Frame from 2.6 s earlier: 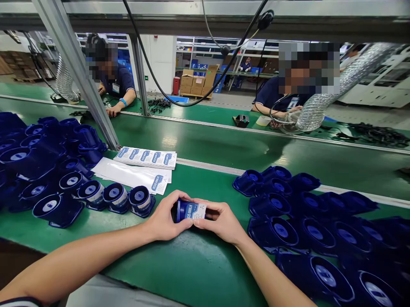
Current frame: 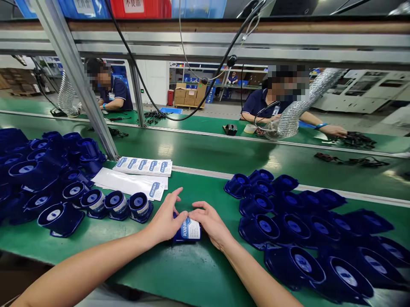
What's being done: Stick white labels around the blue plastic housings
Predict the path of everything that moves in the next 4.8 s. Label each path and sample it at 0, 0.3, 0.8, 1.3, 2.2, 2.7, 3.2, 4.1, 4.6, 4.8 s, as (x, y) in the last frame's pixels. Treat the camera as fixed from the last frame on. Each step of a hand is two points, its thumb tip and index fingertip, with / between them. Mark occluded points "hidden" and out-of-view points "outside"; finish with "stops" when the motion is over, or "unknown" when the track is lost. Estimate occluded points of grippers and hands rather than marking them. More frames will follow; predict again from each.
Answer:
blue plastic housing: (186, 230) (187, 232) (185, 222) (186, 220) (192, 220) (192, 221) (192, 222) (188, 225) (185, 220) (185, 220)
white and blue label: (191, 229) (191, 230) (189, 223) (189, 221) (192, 231) (192, 223) (193, 224) (189, 231) (183, 224) (183, 225)
left hand: (185, 212)/(182, 190) (189, 214)/(186, 195) (188, 238)/(185, 200) (190, 227)/(186, 213) (188, 221)/(193, 212) (182, 217)/(191, 200) (185, 228)/(196, 209) (174, 222)/(190, 200) (173, 203)/(182, 190) (173, 204)/(179, 192)
right hand: (188, 214)/(193, 206) (190, 211)/(192, 204) (185, 236)/(185, 203) (183, 239)/(185, 207) (186, 230)/(193, 218) (185, 228)/(186, 209) (181, 233)/(188, 218) (196, 217)/(186, 208) (194, 220)/(187, 194) (192, 221)/(188, 203)

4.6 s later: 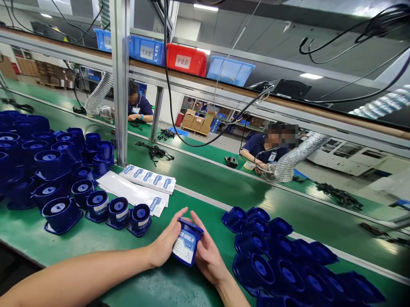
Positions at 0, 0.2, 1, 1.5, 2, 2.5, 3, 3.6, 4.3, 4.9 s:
blue plastic housing: (187, 241) (186, 241) (188, 235) (187, 234) (186, 236) (186, 237) (182, 230) (182, 230) (182, 229) (179, 230)
white and blue label: (184, 246) (184, 246) (184, 237) (181, 238) (181, 236) (182, 239) (179, 234) (179, 233) (180, 233) (176, 233)
left hand: (179, 221)/(187, 210) (178, 222)/(182, 211) (190, 245)/(188, 220) (184, 229)/(183, 208) (188, 237)/(181, 210) (188, 262)/(187, 215) (186, 248)/(184, 215) (188, 249)/(183, 214) (187, 245)/(181, 212) (185, 247)/(180, 214)
right hand: (198, 243)/(191, 215) (195, 244)/(190, 224) (191, 238)/(193, 224) (191, 235)/(191, 221) (189, 234)/(190, 224) (194, 233)/(192, 218) (182, 246)/(183, 225) (185, 247)/(183, 234) (182, 248)/(187, 228) (182, 247)/(182, 230)

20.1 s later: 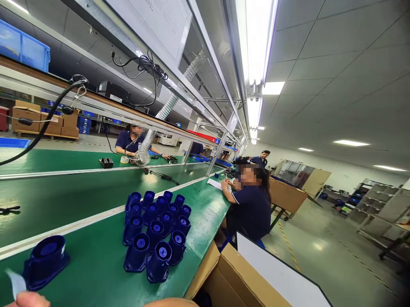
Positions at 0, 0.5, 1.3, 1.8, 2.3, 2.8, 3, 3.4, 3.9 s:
white and blue label: hidden (60, 245) (24, 268) outside outside outside outside outside outside

